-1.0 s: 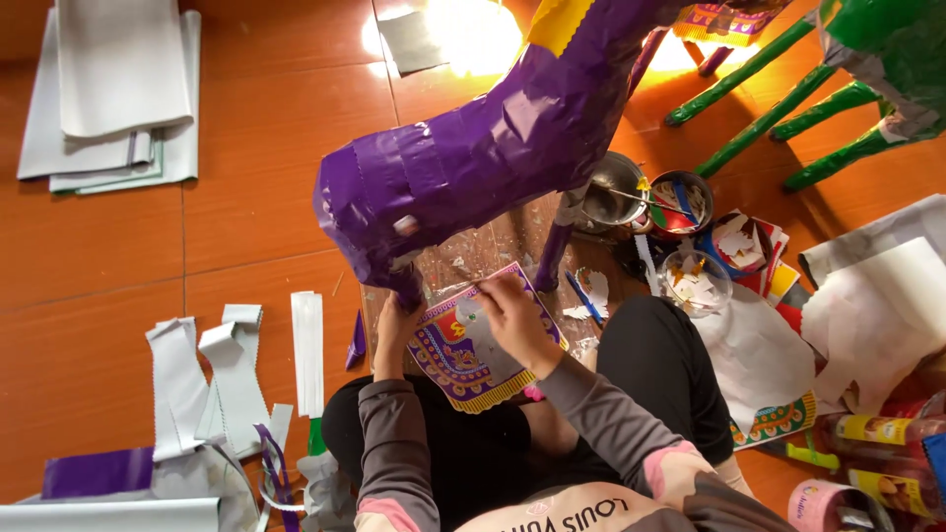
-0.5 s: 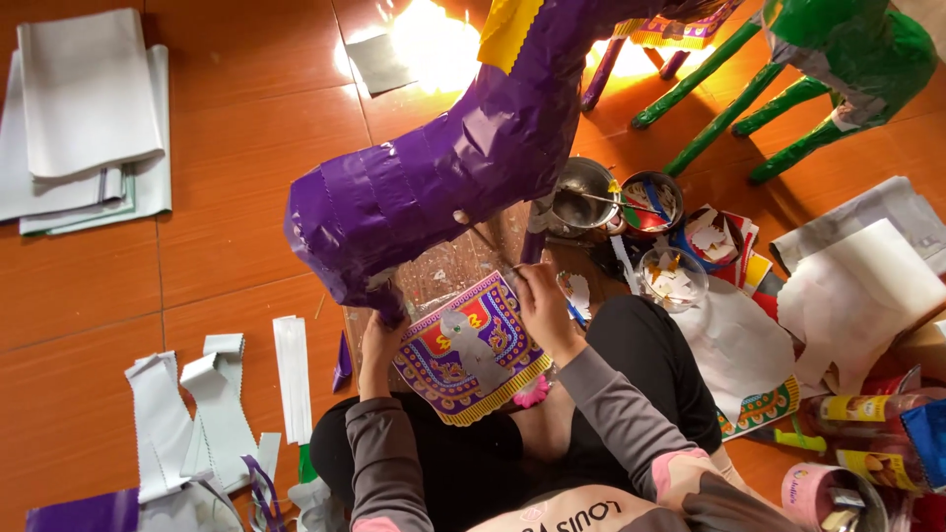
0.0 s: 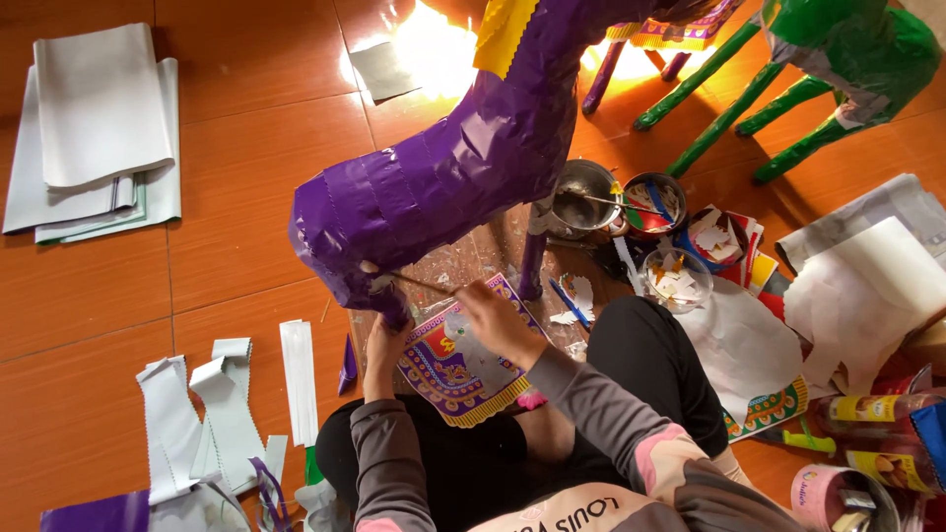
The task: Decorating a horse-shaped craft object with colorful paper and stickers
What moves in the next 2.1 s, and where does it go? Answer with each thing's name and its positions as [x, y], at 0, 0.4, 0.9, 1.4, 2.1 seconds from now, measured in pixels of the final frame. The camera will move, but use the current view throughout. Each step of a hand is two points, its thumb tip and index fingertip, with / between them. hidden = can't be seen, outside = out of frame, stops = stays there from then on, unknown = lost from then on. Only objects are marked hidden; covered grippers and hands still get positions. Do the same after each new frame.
wooden glue brush: [418, 282] [634, 175] [676, 70] [644, 83] [593, 232]
left hand: [413, 320]/[397, 312] [413, 318]/[394, 308] [409, 321]/[392, 305] [407, 322]/[390, 309] [409, 348]/[387, 346]
right hand: [464, 302]/[460, 302] [627, 228]/[626, 205] [666, 152]/[670, 125] [654, 165]/[649, 137] [598, 255]/[597, 245]

